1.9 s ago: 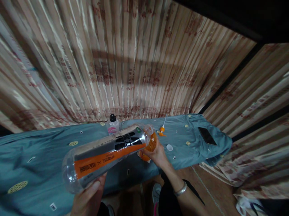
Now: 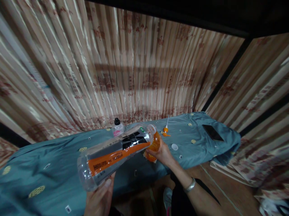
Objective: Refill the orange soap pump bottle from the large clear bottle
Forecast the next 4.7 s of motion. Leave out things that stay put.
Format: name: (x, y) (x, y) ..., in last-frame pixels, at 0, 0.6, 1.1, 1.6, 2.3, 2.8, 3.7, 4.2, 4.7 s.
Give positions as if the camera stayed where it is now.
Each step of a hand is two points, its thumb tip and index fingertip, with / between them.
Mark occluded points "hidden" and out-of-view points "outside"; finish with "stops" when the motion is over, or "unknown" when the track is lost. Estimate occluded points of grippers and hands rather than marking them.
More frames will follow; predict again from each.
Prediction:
left hand: (112, 173)/(97, 157) (113, 174)/(99, 162) stops

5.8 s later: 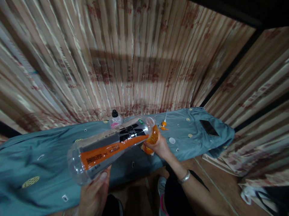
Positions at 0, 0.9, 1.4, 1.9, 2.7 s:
left hand: (108, 164)/(96, 155) (109, 164)/(95, 154) (108, 163)/(96, 152) (111, 165)/(97, 162) (111, 165)/(100, 155)

